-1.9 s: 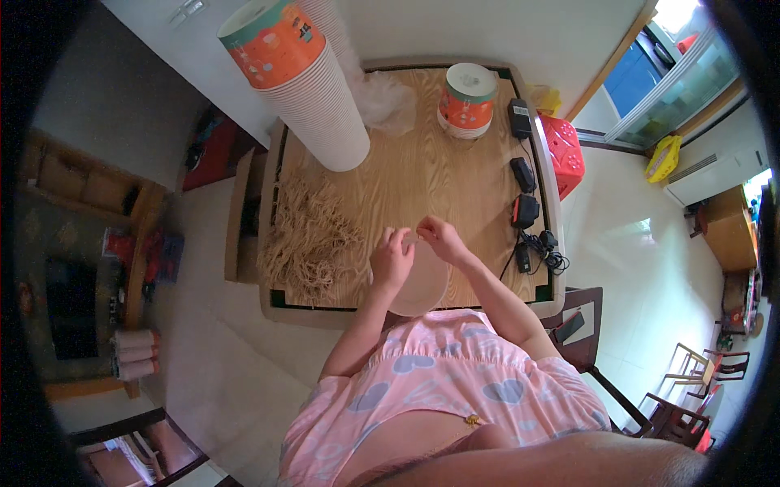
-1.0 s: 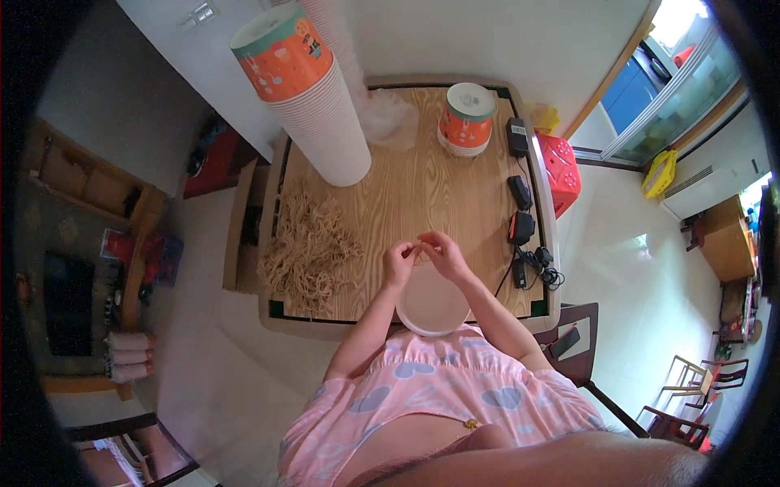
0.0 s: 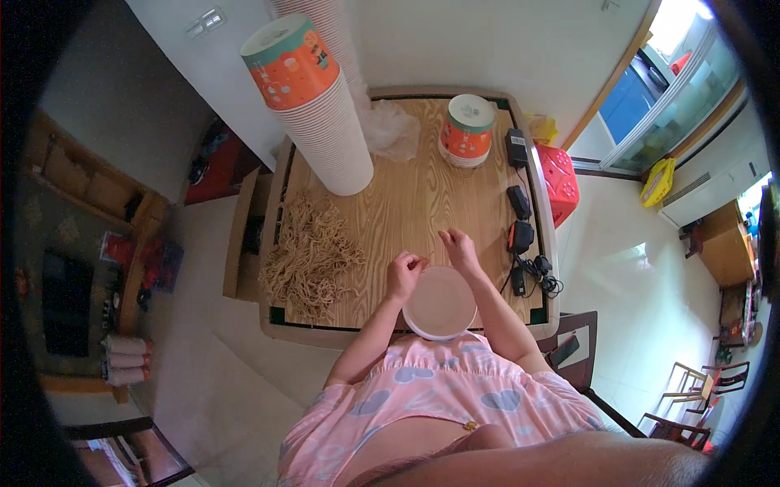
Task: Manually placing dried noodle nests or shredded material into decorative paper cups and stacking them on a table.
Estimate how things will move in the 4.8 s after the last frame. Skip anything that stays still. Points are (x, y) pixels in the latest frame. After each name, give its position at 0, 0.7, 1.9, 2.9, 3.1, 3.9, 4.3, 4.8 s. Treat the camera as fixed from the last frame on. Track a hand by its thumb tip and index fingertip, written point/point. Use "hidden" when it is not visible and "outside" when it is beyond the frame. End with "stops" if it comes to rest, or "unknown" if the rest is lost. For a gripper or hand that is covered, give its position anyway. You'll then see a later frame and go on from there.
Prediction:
short piece of brown twine: (433, 254) (429, 254) (411, 250) (420, 254) (418, 254) (426, 258) (427, 260) (421, 252)
left hand: (426, 262)/(422, 261) (426, 258)/(420, 262) (410, 244)/(409, 249) (417, 251)/(418, 251) (418, 247)/(420, 250) (423, 257)/(420, 257) (423, 260)/(419, 259) (421, 247)/(419, 249)
right hand: (441, 229)/(446, 243) (429, 249)/(435, 254) (415, 283)/(408, 274) (420, 256)/(424, 253) (422, 254)/(426, 253) (430, 251)/(430, 253) (430, 251)/(428, 255) (424, 249)/(424, 247)

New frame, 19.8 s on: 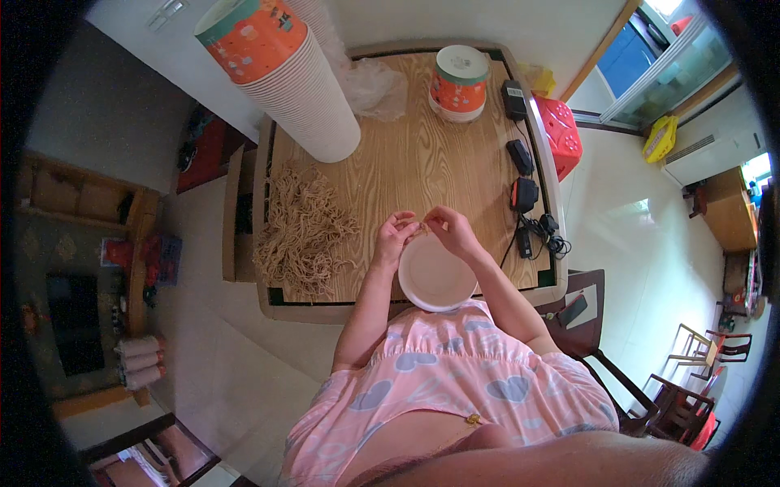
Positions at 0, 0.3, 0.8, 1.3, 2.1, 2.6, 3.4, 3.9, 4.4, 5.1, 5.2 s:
left hand: (417, 225)/(411, 214) (417, 222)/(413, 213) (423, 223)/(421, 221) (420, 219)/(421, 221) (425, 221)/(427, 223) (426, 219)/(427, 220) (426, 214)/(428, 215) (425, 215)/(427, 216) (430, 216)/(430, 214) (425, 212)/(424, 212) (423, 211)/(422, 212)

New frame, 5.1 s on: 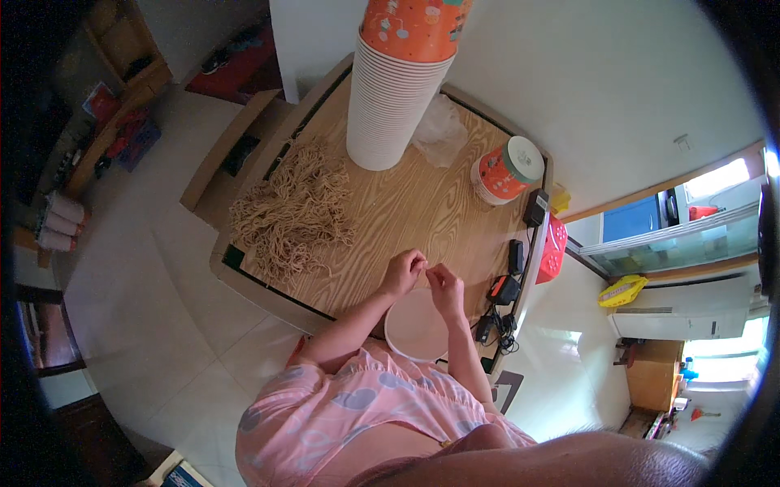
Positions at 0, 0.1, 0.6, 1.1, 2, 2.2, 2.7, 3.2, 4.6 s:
short piece of brown twine: (427, 269) (427, 268) (427, 269) (435, 268) (434, 264) (434, 263) (436, 270) (427, 286) (426, 304)
left hand: (424, 262)/(422, 262) (423, 261)/(421, 261) (424, 260)/(422, 260) (435, 253)/(433, 251) (430, 245)/(429, 243) (431, 244)/(429, 243) (427, 248)/(427, 248) (415, 269)/(424, 262) (428, 300)/(424, 298)
right hand: (430, 272)/(432, 272) (431, 272)/(432, 273) (433, 268)/(430, 273) (436, 263)/(431, 266) (435, 258)/(430, 260) (439, 255)/(433, 259) (437, 266)/(433, 267) (428, 286)/(424, 290) (429, 309)/(427, 310)

